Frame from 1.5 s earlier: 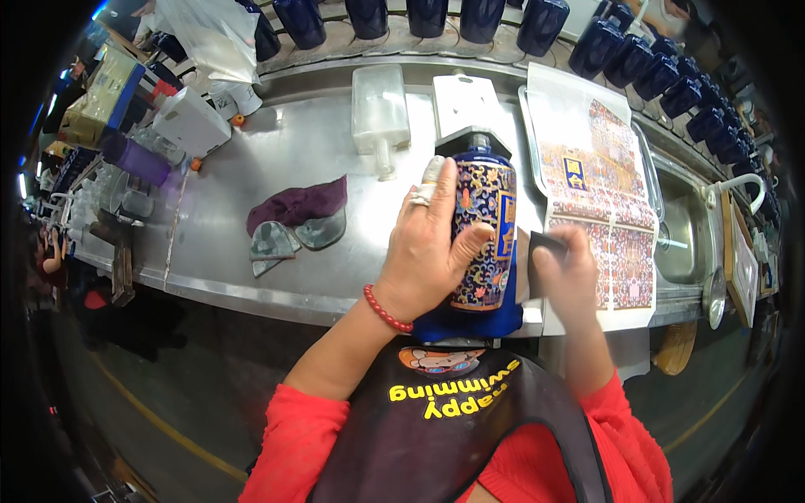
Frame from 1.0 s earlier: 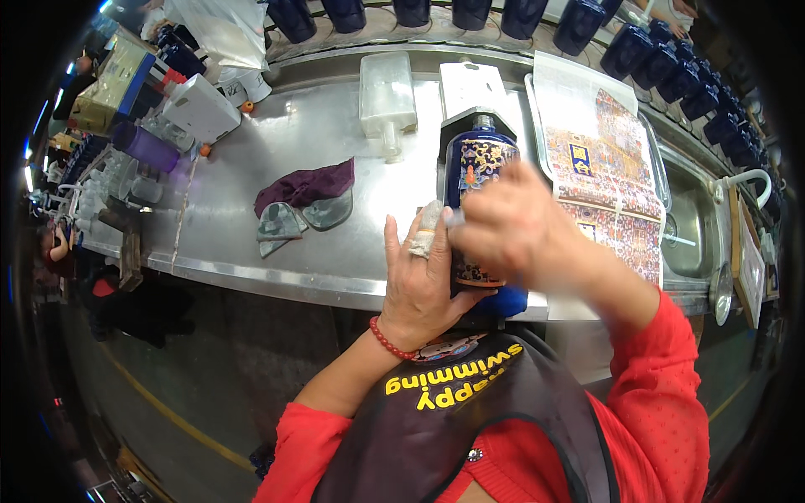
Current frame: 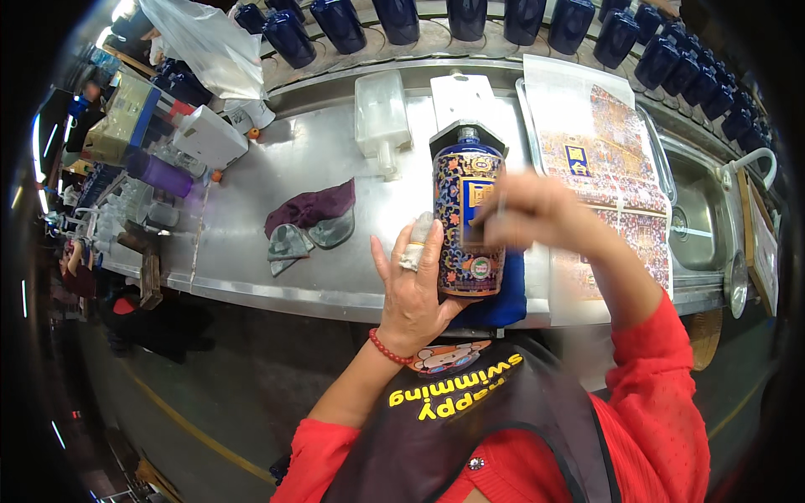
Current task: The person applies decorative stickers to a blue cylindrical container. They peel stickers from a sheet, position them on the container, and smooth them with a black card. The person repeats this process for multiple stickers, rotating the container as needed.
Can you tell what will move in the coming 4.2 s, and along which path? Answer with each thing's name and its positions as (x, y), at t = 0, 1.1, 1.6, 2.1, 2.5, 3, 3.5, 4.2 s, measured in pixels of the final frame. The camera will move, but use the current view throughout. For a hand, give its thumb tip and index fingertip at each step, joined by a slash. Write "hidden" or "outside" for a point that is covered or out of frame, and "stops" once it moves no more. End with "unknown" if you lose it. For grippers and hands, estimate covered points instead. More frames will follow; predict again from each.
black smoothing card: (481, 219) (496, 176) (514, 192) (531, 210) (539, 216) (542, 221) (504, 219) (523, 267)
left hand: (479, 295)/(437, 223) (480, 297)/(447, 226) (464, 296)/(421, 226) (496, 306)/(470, 191) (503, 322)/(496, 241) (513, 313)/(508, 236) (466, 293)/(463, 236) (463, 289)/(439, 226)
right hand: (499, 251)/(495, 238) (504, 161)/(504, 161) (526, 167)/(518, 169) (535, 194)/(529, 190) (544, 197)/(537, 187) (549, 204)/(544, 194) (508, 197)/(503, 193) (525, 255)/(523, 246)

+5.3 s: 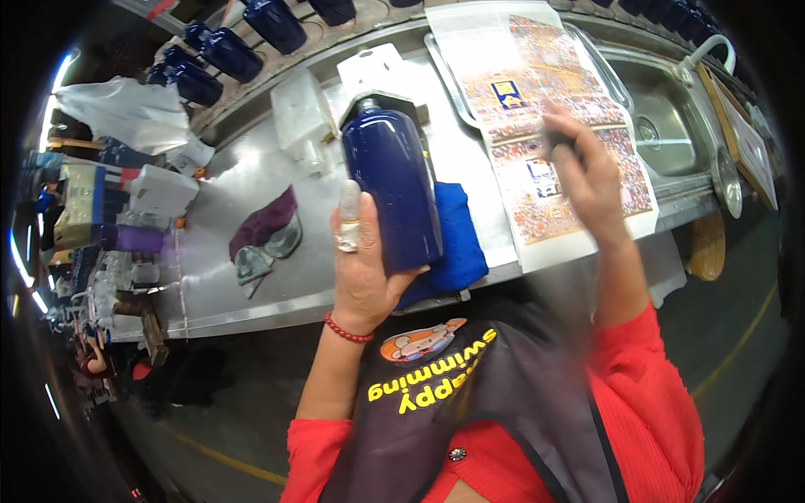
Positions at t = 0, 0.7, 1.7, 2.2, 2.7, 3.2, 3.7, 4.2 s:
dark blue bottle: (391, 186) (386, 205) (404, 192) (395, 186) stops
black smoothing card: (555, 142) hidden hidden outside (506, 104) (581, 126) hidden hidden
ornate patterned sticker with gold characters: (545, 48) (551, 54) (552, 13) (486, 103) (434, 292) (434, 273) (416, 188) (411, 188)
left hand: (426, 267)/(364, 194) (425, 287)/(364, 225) (438, 273)/(360, 205) (436, 274)/(349, 185) (444, 269)/(420, 230) (404, 283)/(382, 258) (369, 139)/(357, 143) (361, 131)/(348, 144)
right hand: (557, 149)/(546, 122) (558, 36)/(567, 18) outside (507, 23)/(519, 11) (497, 207)/(517, 196) (541, 230)/(569, 208) (447, 111)/(461, 105) (440, 115)/(442, 106)

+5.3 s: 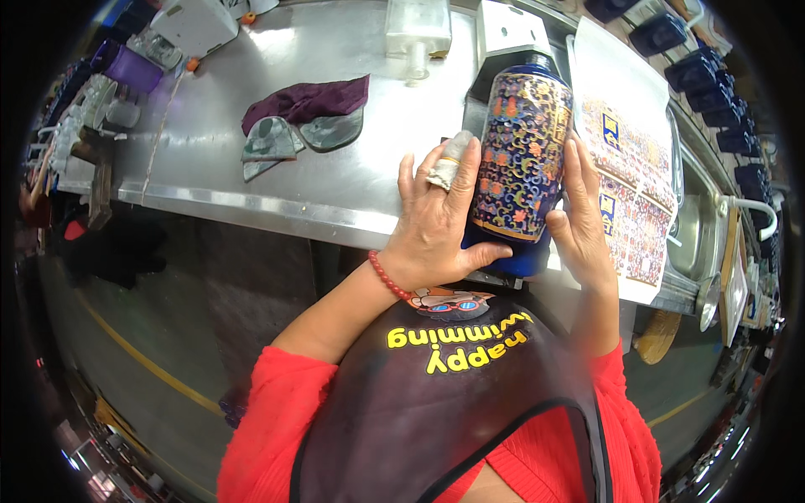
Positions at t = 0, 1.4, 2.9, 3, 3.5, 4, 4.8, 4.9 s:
ornate patterned sticker with gold characters: (523, 156) (544, 157) (542, 153) stops
left hand: (510, 256)/(473, 138) (531, 239)/(510, 136) (527, 241)/(488, 131) stops
right hand: (544, 214)/(562, 141) (544, 189)/(567, 118) (536, 163)/(543, 101) (536, 164)/(542, 100) (533, 160)/(544, 99) (532, 159)/(545, 97) (533, 198)/(557, 118) (533, 198)/(557, 118)

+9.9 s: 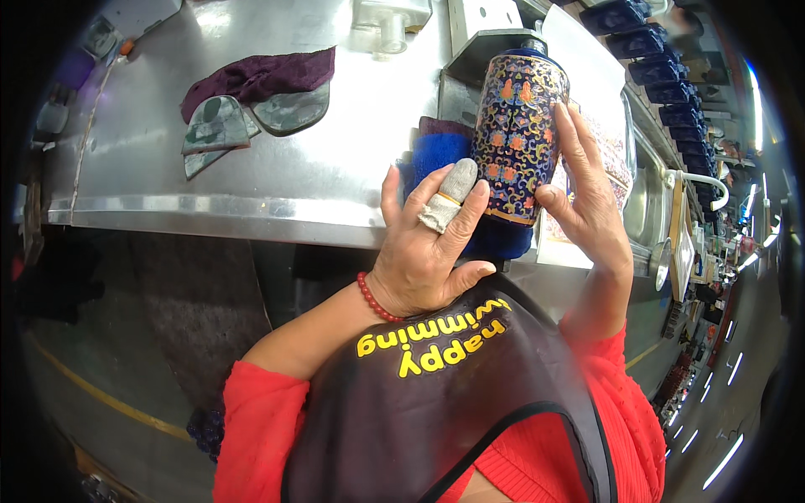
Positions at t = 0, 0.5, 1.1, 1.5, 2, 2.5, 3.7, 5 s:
dark blue bottle: (518, 133) (518, 135) (517, 135) (516, 136) (513, 137) (515, 131) (494, 129) (514, 138)
ornate patterned sticker with gold characters: (533, 141) (533, 142) (532, 142) (533, 145) (529, 146) (551, 98) (503, 138) (518, 146)
left hand: (495, 272)/(483, 184) (501, 275)/(509, 214) (490, 275)/(498, 219) (495, 266)/(505, 214) (491, 263)/(508, 213) (481, 258)/(494, 212) (466, 217)/(500, 183) (514, 156)/(515, 77)

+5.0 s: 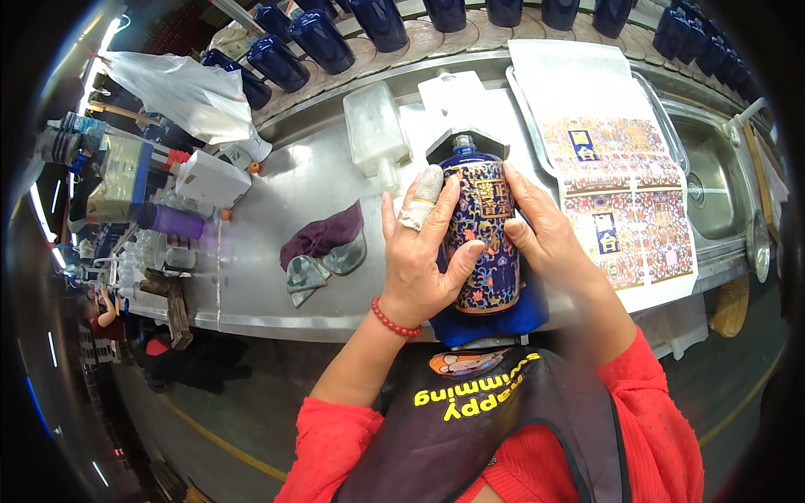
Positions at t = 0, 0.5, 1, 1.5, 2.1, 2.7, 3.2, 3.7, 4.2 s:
left hand: (483, 248)/(454, 182) (496, 319)/(468, 223) (465, 295)/(434, 219) (477, 268)/(448, 199) (486, 277)/(448, 184) (489, 293)/(457, 189) (489, 300)/(454, 195) (484, 299)/(454, 192) (483, 303)/(456, 192)
right hand: (502, 227)/(508, 167) (513, 239)/(519, 170) (509, 285)/(510, 225) (505, 273)/(505, 204) (518, 257)/(505, 182) (506, 280)/(498, 195) (516, 278)/(505, 183) (507, 288)/(508, 178) (512, 300)/(509, 181)

